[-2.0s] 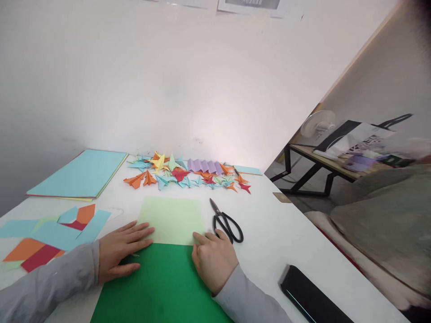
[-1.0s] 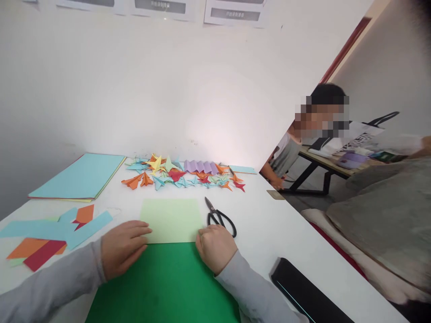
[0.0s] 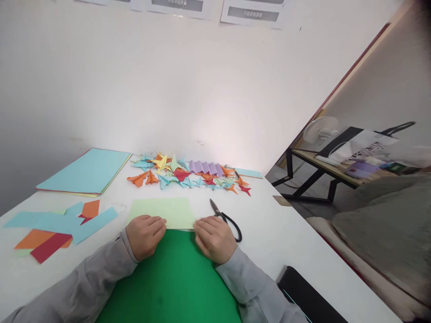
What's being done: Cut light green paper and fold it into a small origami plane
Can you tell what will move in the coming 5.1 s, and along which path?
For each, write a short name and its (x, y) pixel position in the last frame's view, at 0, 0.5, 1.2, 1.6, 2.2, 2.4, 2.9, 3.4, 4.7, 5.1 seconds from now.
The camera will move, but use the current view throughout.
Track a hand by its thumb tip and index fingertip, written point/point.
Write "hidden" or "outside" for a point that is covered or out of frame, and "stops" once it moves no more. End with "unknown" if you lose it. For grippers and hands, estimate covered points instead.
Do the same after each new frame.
light green paper sheet: (162, 214) (165, 216) (185, 211) (188, 209) (168, 221) (164, 219) (159, 216) (182, 208) (165, 224) (164, 229)
left hand: (163, 229)/(167, 228) (166, 237)/(173, 234) (157, 229)/(165, 228) (145, 212)/(151, 210) (175, 245)/(181, 243) (173, 245)/(180, 245) (169, 240)/(174, 239) (148, 213)/(154, 212) (159, 213)/(159, 212) (157, 213)/(157, 212)
right hand: (197, 231)/(192, 228) (184, 236)/(178, 234) (204, 227)/(196, 226) (220, 218)/(212, 213) (186, 246)/(178, 241) (187, 244)/(180, 241) (186, 242)/(185, 226) (215, 221)/(205, 214) (194, 226)/(193, 235) (204, 219)/(201, 231)

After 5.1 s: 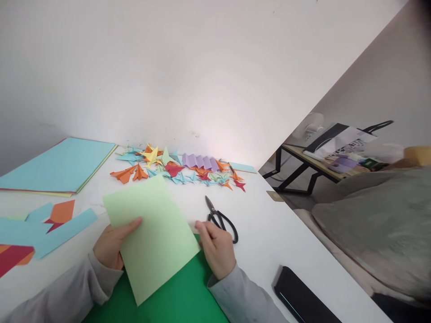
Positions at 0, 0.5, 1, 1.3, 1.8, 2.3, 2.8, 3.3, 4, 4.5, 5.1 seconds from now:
light green paper sheet: (152, 235) (142, 225) (146, 228) (150, 235) (161, 267) (150, 234) (131, 213) (131, 215) (137, 218) (142, 219) (140, 221)
black-handled scissors: (218, 218) (214, 217) (216, 216) (216, 227) (214, 228) (211, 227) (203, 246) (199, 251) (202, 247) (203, 241) (200, 243)
left hand: (143, 216)/(144, 214) (138, 211)/(134, 203) (143, 216)/(140, 211) (146, 223)/(145, 217) (159, 246)/(163, 240) (145, 223)/(144, 215) (127, 206)/(123, 199) (131, 207)/(127, 199) (135, 210)/(133, 201) (126, 210)/(139, 204) (142, 222)/(143, 214)
right hand: (199, 222)/(195, 234) (217, 218)/(216, 215) (224, 214)/(215, 205) (225, 212)/(206, 208) (219, 212)/(208, 207) (239, 207)/(197, 207) (220, 219)/(184, 237) (213, 218)/(174, 240) (216, 216)/(178, 220) (220, 213)/(185, 211) (217, 216)/(181, 214)

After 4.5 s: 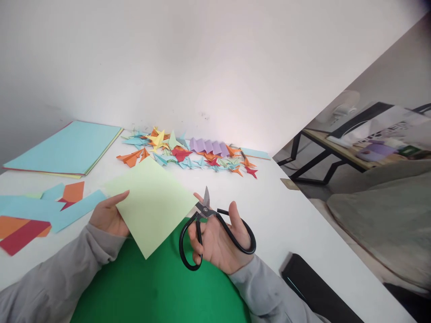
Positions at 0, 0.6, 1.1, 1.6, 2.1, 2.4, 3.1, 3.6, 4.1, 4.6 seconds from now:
light green paper sheet: (148, 202) (146, 204) (145, 201) (148, 204) (143, 191) (143, 187) (139, 181) stops
black-handled scissors: (211, 225) (207, 229) (210, 229) (210, 229) (211, 231) (211, 233) (211, 235) (212, 234) (212, 241) (213, 237)
left hand: (131, 192)/(144, 187) (148, 204)/(149, 197) (146, 196)/(149, 192) (147, 199)/(148, 192) (145, 197)/(145, 186) (145, 196)/(144, 182) (144, 194)/(139, 175) stops
right hand: (230, 198)/(191, 195) (225, 201)/(187, 198) (231, 205)/(191, 196) (229, 209)/(191, 197) (232, 211)/(190, 198) (234, 210)/(187, 200) (238, 207)/(186, 200) (239, 207)/(188, 198) (233, 207)/(183, 205) (236, 205)/(184, 204)

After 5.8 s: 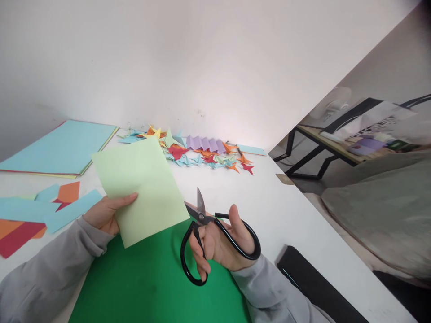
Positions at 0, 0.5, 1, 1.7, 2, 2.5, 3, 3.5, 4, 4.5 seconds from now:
light green paper sheet: (139, 189) (148, 196) (146, 195) (151, 200) (153, 201) (154, 212) (151, 212) (147, 209) (153, 219) (149, 215)
left hand: (142, 194)/(142, 183) (148, 202)/(147, 188) (149, 200)/(147, 187) (149, 205)/(151, 194) (147, 200)/(151, 192) (140, 196)/(146, 190) (143, 200)/(145, 192) (141, 199)/(142, 190) (147, 203)/(148, 196) (145, 202)/(146, 194)
right hand: (230, 198)/(178, 214) (226, 201)/(178, 210) (230, 199)/(190, 232) (226, 199)/(181, 204) (230, 198)/(184, 203) (232, 198)/(184, 205) (227, 199)/(181, 205) (230, 198)/(184, 200) (224, 201)/(179, 212) (229, 198)/(183, 201)

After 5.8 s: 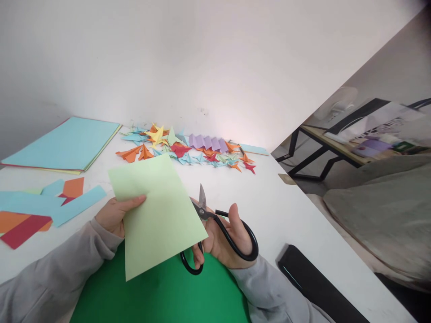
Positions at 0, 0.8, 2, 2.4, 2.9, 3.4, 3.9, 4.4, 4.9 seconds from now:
light green paper sheet: (156, 214) (158, 215) (162, 226) (164, 236) (164, 233) (169, 245) (173, 249) stops
left hand: (151, 199)/(150, 192) (153, 199)/(151, 192) (154, 197)/(150, 190) (158, 203)/(157, 195) (158, 203)/(155, 194) (161, 208)/(160, 200) (160, 208)/(163, 203) (159, 205)/(160, 198) (158, 206)/(159, 199)

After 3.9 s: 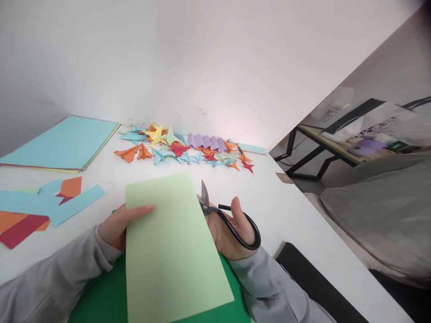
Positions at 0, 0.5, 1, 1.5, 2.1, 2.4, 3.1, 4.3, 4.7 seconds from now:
light green paper sheet: (172, 248) (174, 252) (173, 251) (171, 255) (172, 251) (178, 257) (179, 258) (176, 256) (173, 259)
left hand: (158, 207)/(162, 202) (158, 205)/(159, 198) (156, 206)/(157, 198) (156, 209)/(160, 201) (157, 210)/(160, 201) (163, 215)/(165, 207) (159, 210)/(162, 210) (158, 209)/(163, 213) (160, 213)/(163, 214)

